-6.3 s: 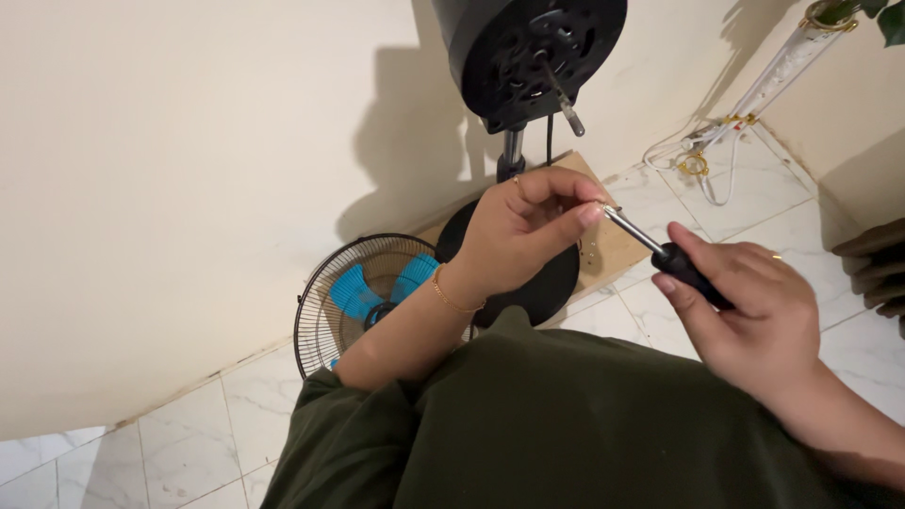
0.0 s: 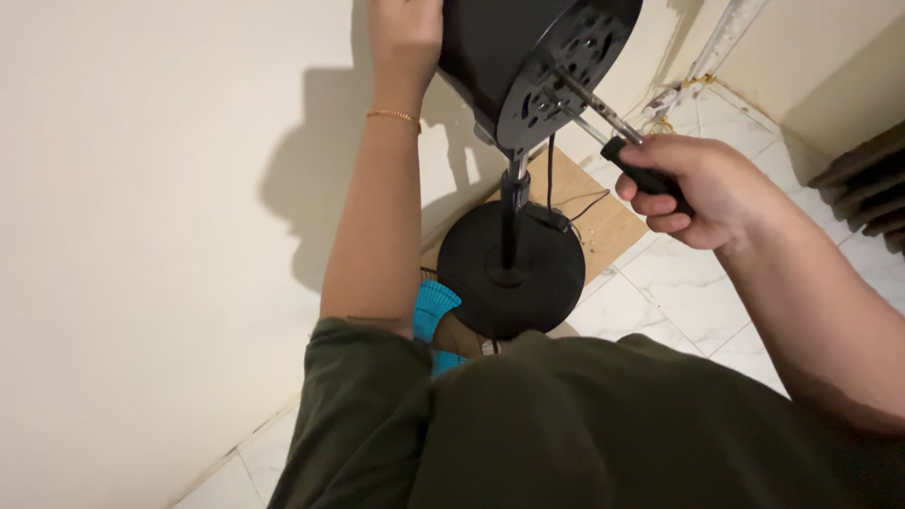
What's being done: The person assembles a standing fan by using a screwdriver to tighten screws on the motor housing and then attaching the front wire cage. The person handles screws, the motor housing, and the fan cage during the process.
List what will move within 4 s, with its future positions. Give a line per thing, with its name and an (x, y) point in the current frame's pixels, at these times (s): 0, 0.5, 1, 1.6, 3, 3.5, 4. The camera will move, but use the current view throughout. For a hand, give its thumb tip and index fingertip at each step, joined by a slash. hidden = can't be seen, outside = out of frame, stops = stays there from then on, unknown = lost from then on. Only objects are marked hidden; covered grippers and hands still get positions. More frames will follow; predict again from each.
black-handled screwdriver: (617, 150) (617, 142) (600, 165) (597, 170) (591, 174) (591, 174) (597, 168)
right hand: (626, 154)/(624, 160) (638, 153)/(639, 140) (608, 190)/(615, 180) (607, 197)/(615, 183) (600, 202)/(613, 181) (617, 183)/(600, 185) (626, 169)/(618, 174)

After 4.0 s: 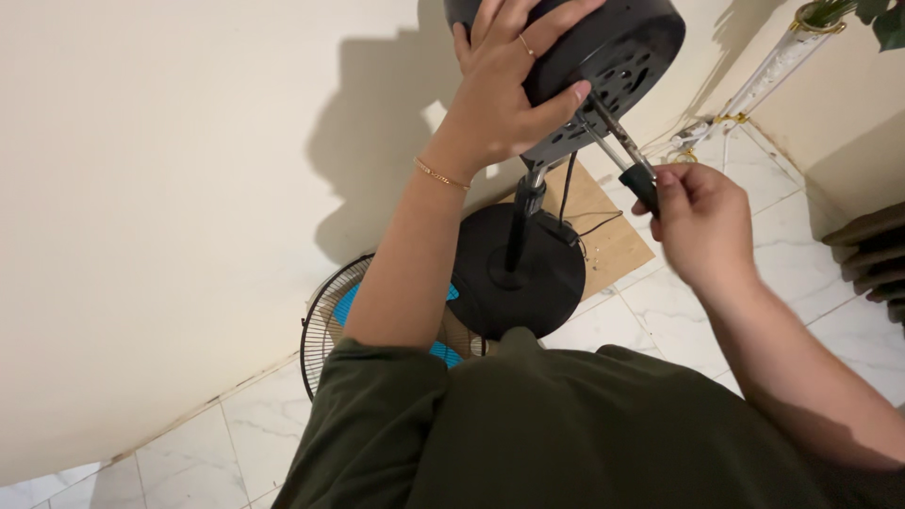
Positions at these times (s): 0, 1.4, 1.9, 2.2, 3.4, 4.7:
black-handled screwdriver: (632, 175) (627, 179) (624, 185) (621, 179) (612, 178) (613, 179)
left hand: (578, 95)/(586, 12) (582, 95)/(591, 7) (581, 100)/(593, 13) (579, 92)/(583, 7) (572, 209)/(573, 199) (611, 189)/(616, 174)
right hand: (662, 182)/(652, 185) (645, 193)/(639, 199) (626, 206)/(649, 194) (640, 187)/(612, 196) (641, 182)/(614, 201) (643, 244)/(650, 236)

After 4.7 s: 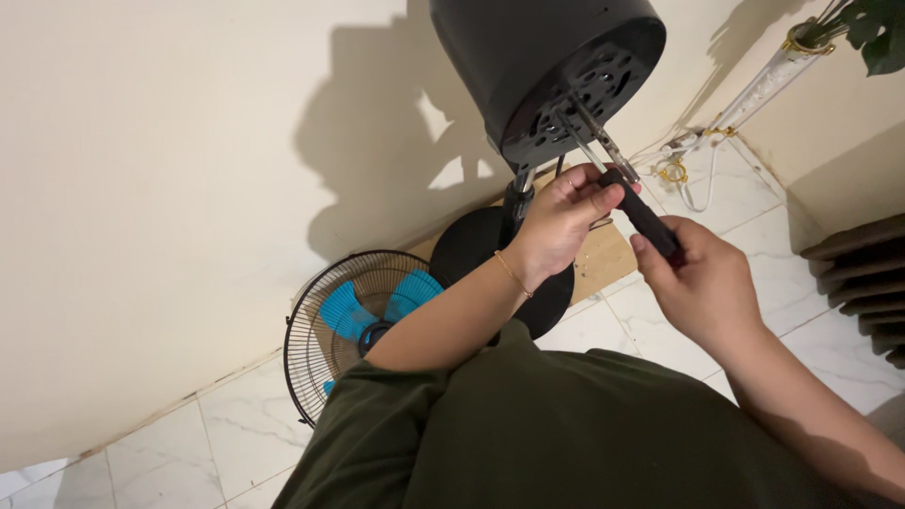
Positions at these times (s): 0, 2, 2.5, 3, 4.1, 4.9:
black-handled screwdriver: (615, 182) (609, 191) (603, 201) (673, 193) hidden hidden
right hand: (642, 247)/(648, 240) (603, 208)/(621, 228) (612, 206)/(610, 238) (651, 207)/(649, 220) (591, 167)/(599, 128) unknown

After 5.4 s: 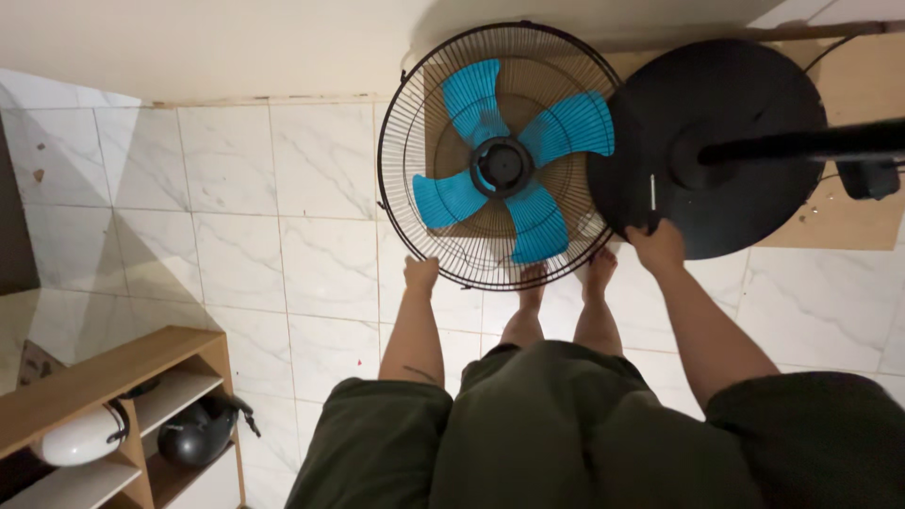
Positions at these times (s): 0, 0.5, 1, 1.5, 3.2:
black-handled screwdriver: (653, 216) (650, 216) (652, 218) (687, 223) outside
black wire fan cage with open center ring: (501, 164) (507, 149) (503, 159) (601, 115) hidden
left hand: (435, 255)/(408, 252) (441, 245)/(427, 252) (406, 246)/(395, 246) (284, 230)/(269, 237) unknown
right hand: (625, 226)/(648, 232) (612, 219)/(624, 221) (614, 222)/(624, 223) (657, 227)/(647, 222) outside

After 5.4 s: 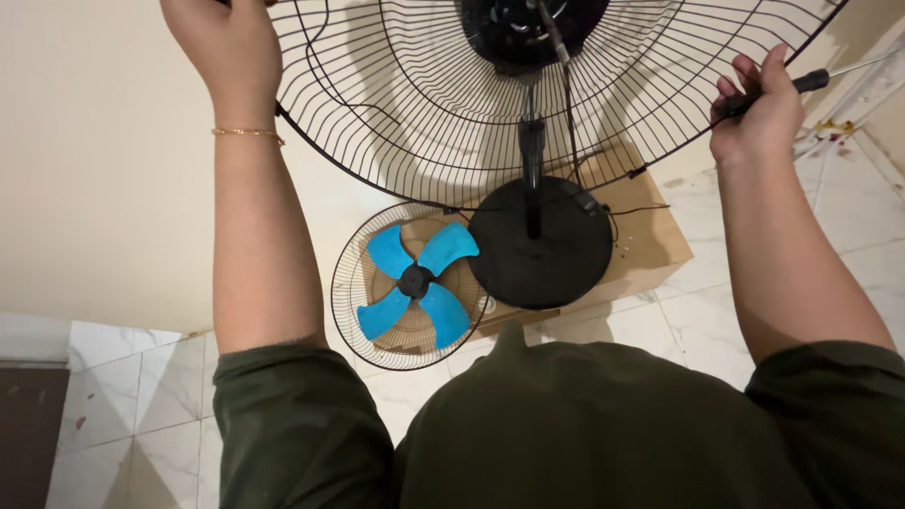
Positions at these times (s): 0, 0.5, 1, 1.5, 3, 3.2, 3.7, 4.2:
black-handled screwdriver: (812, 81) (820, 72) (843, 85) (868, 83) (688, 272) (655, 283) (646, 265) (684, 268)
black wire fan cage with open center ring: (534, 21) (520, 38) (529, 33) (540, 22) (417, 64) (434, 65) (469, 77) (429, 45)
right hand: (789, 45)/(749, 64) (792, 50)/(762, 57) (818, 48)/(790, 65) (840, 46)/(810, 61) (677, 270)/(683, 274) (653, 285)/(656, 284) (639, 268)/(646, 266) (668, 261)/(671, 265)

